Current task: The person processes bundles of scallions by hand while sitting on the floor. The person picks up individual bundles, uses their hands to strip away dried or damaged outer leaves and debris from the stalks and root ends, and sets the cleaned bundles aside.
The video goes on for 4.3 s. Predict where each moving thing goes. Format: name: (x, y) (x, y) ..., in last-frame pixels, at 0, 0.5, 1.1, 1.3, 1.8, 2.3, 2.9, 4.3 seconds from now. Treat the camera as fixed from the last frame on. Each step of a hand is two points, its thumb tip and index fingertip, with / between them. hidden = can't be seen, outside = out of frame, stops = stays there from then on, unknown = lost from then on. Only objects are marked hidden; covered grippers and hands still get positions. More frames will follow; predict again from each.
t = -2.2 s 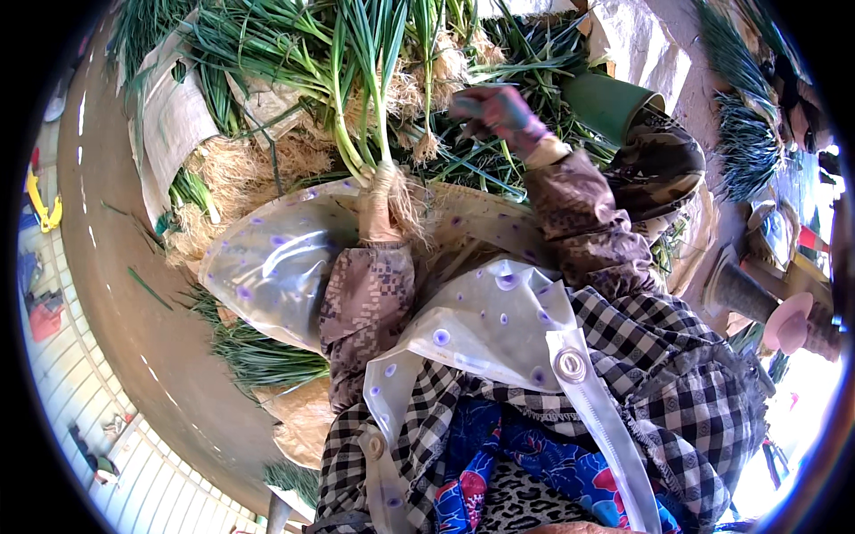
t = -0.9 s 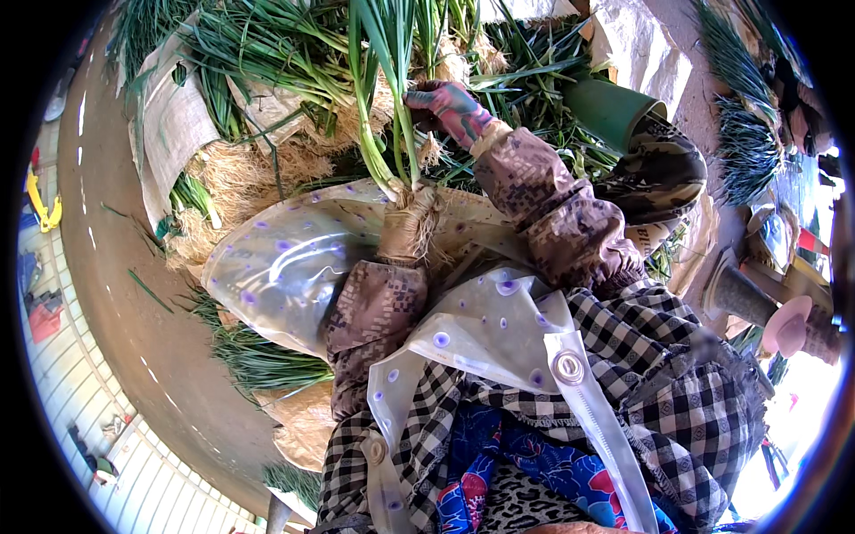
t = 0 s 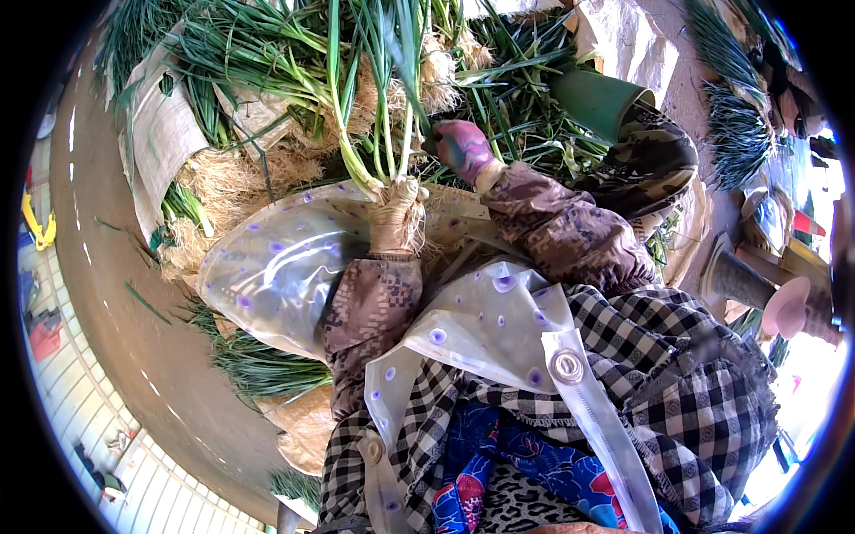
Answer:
bunch of scallions: (377, 100) (173, 85) (253, 137) (264, 115) (263, 116) (260, 123) (266, 126) (288, 141)
single scallion: hidden (416, 78) (387, 81) (380, 91) (361, 80) (352, 92) hidden hidden
left hand: (410, 183)/(407, 180) (127, 188)/(139, 161) (351, 160)/(348, 156) (352, 172)/(349, 171) (346, 172)/(337, 169) (322, 175)/(324, 174) (368, 201)/(373, 187) (374, 200)/(370, 199)
right hand: (428, 145)/(432, 141) (492, 109)/(502, 110) (388, 159)/(386, 155) (382, 189)/(379, 186) (359, 123)/(350, 114) (432, 183)/(428, 176) (314, 150)/(321, 139) (394, 179)/(394, 181)

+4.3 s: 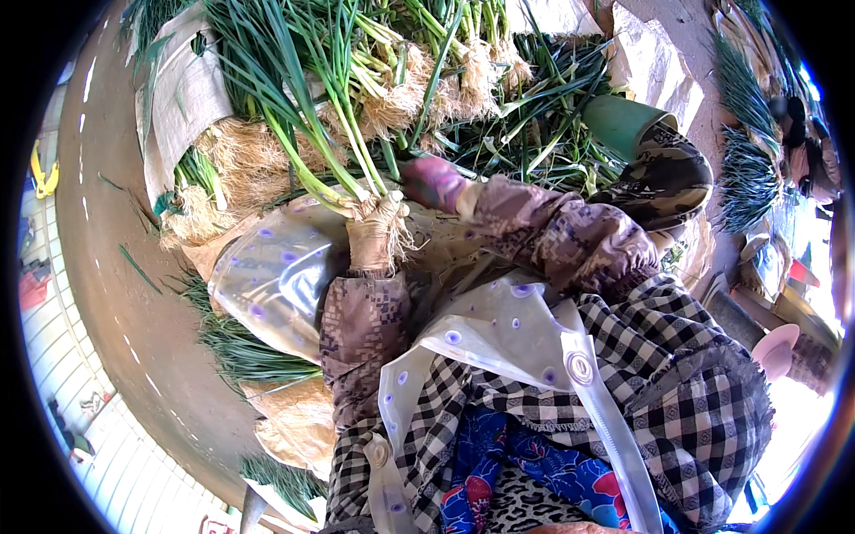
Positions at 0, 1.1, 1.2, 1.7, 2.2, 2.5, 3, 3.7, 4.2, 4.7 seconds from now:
bunch of scallions: (318, 123) (286, 114) (288, 111) (314, 142) (336, 126) (343, 119) (326, 122) (320, 129) (317, 125) (344, 124)
left hand: (394, 194)/(390, 193) (355, 157)/(356, 148) (354, 157)/(355, 149) (381, 199)/(385, 187) (406, 183)/(396, 171) (399, 177)/(400, 172) (375, 168)/(381, 158) (378, 199)/(375, 182) (375, 205)/(375, 185) (431, 200)/(421, 180)
right hand: (414, 178)/(413, 180) (385, 175)/(366, 156) (379, 148)/(364, 143) (367, 77)/(370, 84) (444, 106)/(434, 117) (429, 166)/(422, 160) (511, 152)/(501, 145) (417, 55)/(417, 43) (477, 30)/(465, 20) (535, 64)/(523, 50)

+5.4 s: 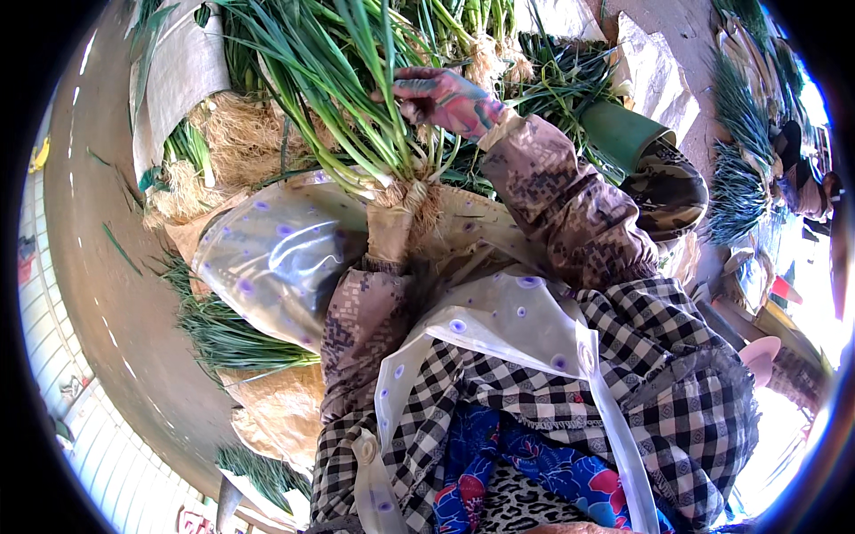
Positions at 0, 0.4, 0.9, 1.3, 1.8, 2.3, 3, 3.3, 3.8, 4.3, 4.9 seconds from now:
bunch of scallions: (347, 107) (338, 101) (333, 102) (339, 100) (304, 109) (315, 111) (319, 115) (314, 115) (306, 116) (334, 98) (341, 107)
left hand: (424, 189)/(411, 166) (401, 181)/(385, 157) (383, 179)/(376, 168) (383, 179)/(368, 163) (381, 185)/(366, 164) (375, 178)/(381, 166) (405, 192)/(400, 176) (397, 184)/(392, 162) (386, 183)/(378, 159) (418, 202)/(397, 175) (409, 205)/(396, 190)
right hand: (400, 88)/(384, 84) (390, 154)/(373, 143) (541, 94)/(538, 92) (479, 115)/(467, 116) (324, 132)/(327, 121) (393, 134)/(379, 133) (407, 154)/(402, 148) (426, 134)/(418, 133) (520, 88)/(509, 83) (462, 52)/(467, 22) (444, 34)/(433, 34)

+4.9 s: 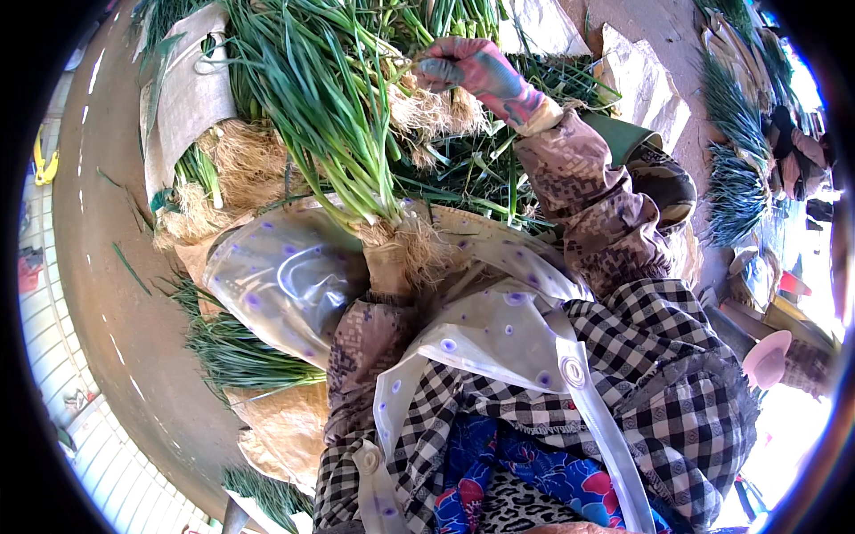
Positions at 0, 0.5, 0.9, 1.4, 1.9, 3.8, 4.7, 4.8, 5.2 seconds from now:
bunch of scallions: (341, 133) (317, 146) (322, 149) (327, 149) (335, 156) (266, 145) (286, 144) (282, 154) (299, 146)
small clump of scallions: hidden hidden hidden hidden hidden (371, 59) (347, 101) (346, 104) (372, 101)
left hand: (408, 226)/(395, 212) (365, 227)/(383, 211) (365, 229)/(387, 207) (411, 225)/(411, 210) (411, 225)/(398, 211) (365, 175)/(367, 169) (354, 204)/(361, 191) (349, 205)/(357, 197) (361, 189)/(365, 179)
right hand: (429, 61)/(420, 61) (569, 73)/(564, 74) (369, 155)/(359, 153) (362, 149)/(361, 151) (427, 194)/(428, 194) (414, 143)/(411, 143) (351, 61)/(356, 76) (371, 67)/(370, 81) (409, 177)/(404, 171)

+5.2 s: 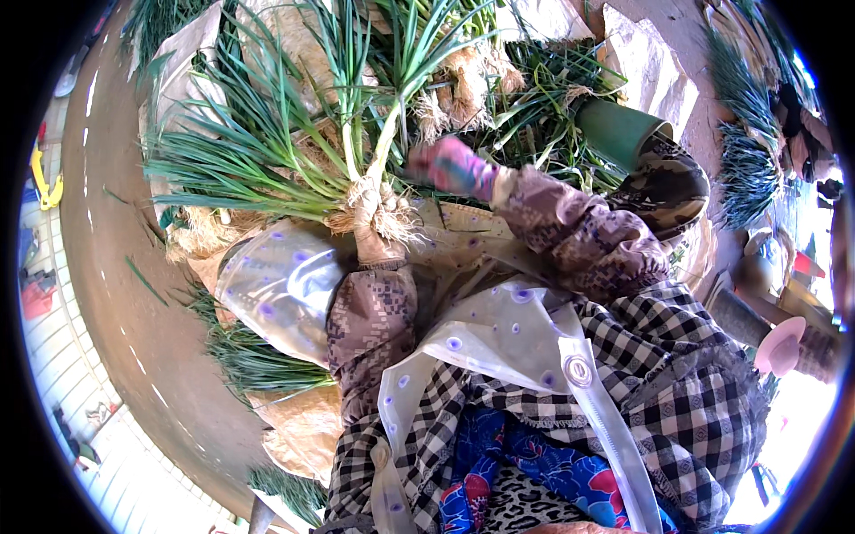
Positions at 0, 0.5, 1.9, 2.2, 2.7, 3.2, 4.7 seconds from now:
bunch of scallions: (305, 154) (317, 137) (316, 141) (314, 155) (309, 152) (318, 146) (309, 142)
small clump of scallions: (374, 104) (386, 89) hidden hidden hidden hidden hidden
left hand: (369, 191)/(373, 181) (374, 192)/(382, 176) (390, 174)/(389, 167) (390, 173)/(391, 172) (398, 178)/(391, 174) (396, 170)/(399, 161) (372, 179)/(370, 166)
right hand: (417, 176)/(411, 170) (442, 104)/(438, 106) (472, 182)/(470, 175) (483, 177)/(479, 178) (413, 157)/(410, 162) (500, 156)/(502, 147) (481, 149)/(477, 139)

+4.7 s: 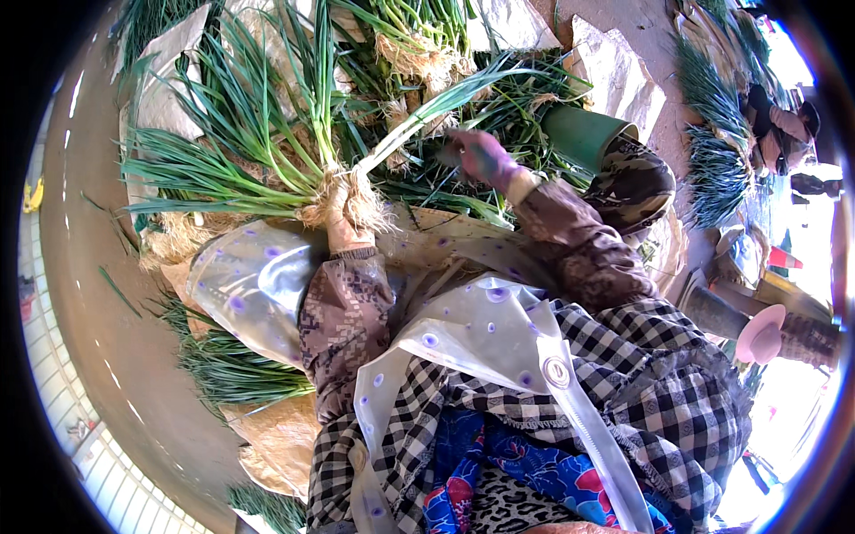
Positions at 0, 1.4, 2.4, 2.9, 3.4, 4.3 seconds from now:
bunch of scallions: (278, 150) (277, 155) (303, 151) (305, 151) (312, 146) (325, 145)
left hand: (339, 186)/(338, 174) (352, 189)/(355, 179) (371, 194)/(376, 187) (370, 191)/(372, 183) (373, 195)/(384, 189) (396, 202)/(391, 179)
right hand: (446, 154)/(442, 145) (329, 155)/(329, 148) (348, 115)/(366, 109) (395, 114)/(390, 117) (347, 103)/(333, 107) (418, 159)/(415, 162)

